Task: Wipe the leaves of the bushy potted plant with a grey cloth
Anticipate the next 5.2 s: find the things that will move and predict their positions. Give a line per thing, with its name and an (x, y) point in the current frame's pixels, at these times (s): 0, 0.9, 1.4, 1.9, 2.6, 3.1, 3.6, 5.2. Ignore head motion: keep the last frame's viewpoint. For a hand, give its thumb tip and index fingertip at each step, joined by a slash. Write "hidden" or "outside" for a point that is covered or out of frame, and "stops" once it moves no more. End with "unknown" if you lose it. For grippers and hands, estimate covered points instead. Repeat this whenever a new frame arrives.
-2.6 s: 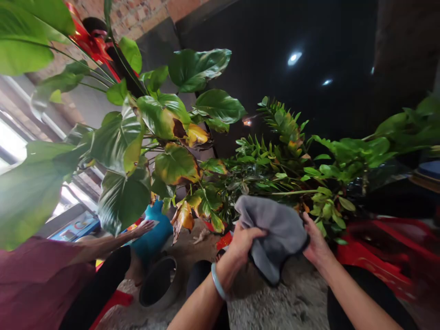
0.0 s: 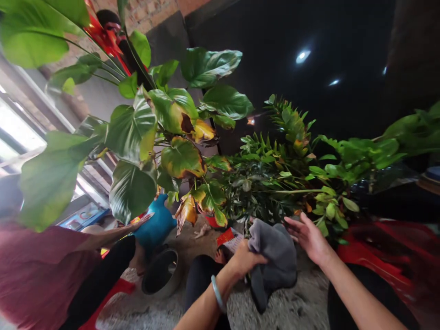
grey cloth: (274, 258) (224, 213) (217, 203) (216, 204) (240, 198) (248, 196) (258, 194) (259, 208)
left hand: (272, 253)/(266, 242) (227, 222)/(224, 216) (220, 212)/(215, 207) (219, 209)/(215, 206) (243, 211)/(237, 202) unknown

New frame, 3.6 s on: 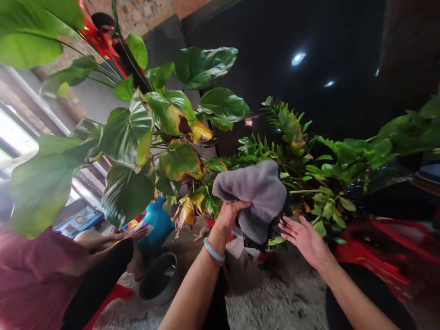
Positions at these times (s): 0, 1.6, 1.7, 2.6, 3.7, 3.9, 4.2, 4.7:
grey cloth: (256, 196) (257, 210) (246, 200) hidden (249, 258) (223, 201) (259, 257) (265, 255)
left hand: (253, 207)/(249, 196) (251, 217)/(245, 205) (250, 214)/(244, 206) unknown

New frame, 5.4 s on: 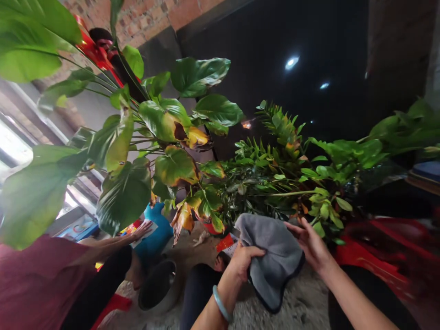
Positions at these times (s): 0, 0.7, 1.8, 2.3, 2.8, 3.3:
grey cloth: (272, 255) (272, 226) hidden (248, 270) (235, 255) (228, 234)
left hand: (262, 245)/(255, 232) (265, 228)/(258, 212) unknown

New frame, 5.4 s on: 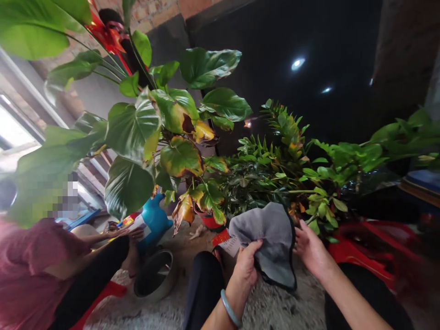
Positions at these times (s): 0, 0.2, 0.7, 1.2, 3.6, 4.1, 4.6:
grey cloth: (268, 240) (271, 242) (278, 240) (277, 236) (226, 205) (233, 218) (252, 223)
left hand: (263, 242)/(256, 238) (267, 241)/(259, 238) (276, 249)/(276, 242) (280, 253)/(281, 244) unknown
right hand: (293, 221)/(282, 227) (281, 237)/(275, 237) (274, 255)/(275, 251) (276, 244)/(286, 239) (229, 209)/(232, 203) (235, 219)/(239, 210) (253, 224)/(257, 217)

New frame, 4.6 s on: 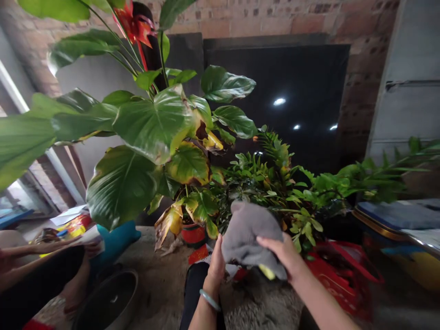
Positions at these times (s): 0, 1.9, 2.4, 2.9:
grey cloth: (252, 238) (272, 202) (279, 204) (277, 213)
left hand: (220, 232)/(230, 230) (225, 235)/(233, 234) (227, 236)/(234, 233) (231, 239)/(236, 239)
right hand: (255, 240)/(256, 232) (267, 199)/(270, 202) (276, 203)/(274, 202) (275, 218)/(275, 211)

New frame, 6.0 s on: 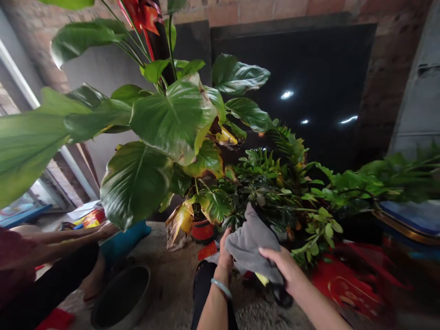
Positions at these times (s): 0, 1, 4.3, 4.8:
grey cloth: (254, 247) hidden (245, 214) (255, 208)
left hand: (239, 235)/(236, 231) (251, 233)/(250, 229) (220, 233)/(236, 232) (223, 232)/(236, 234)

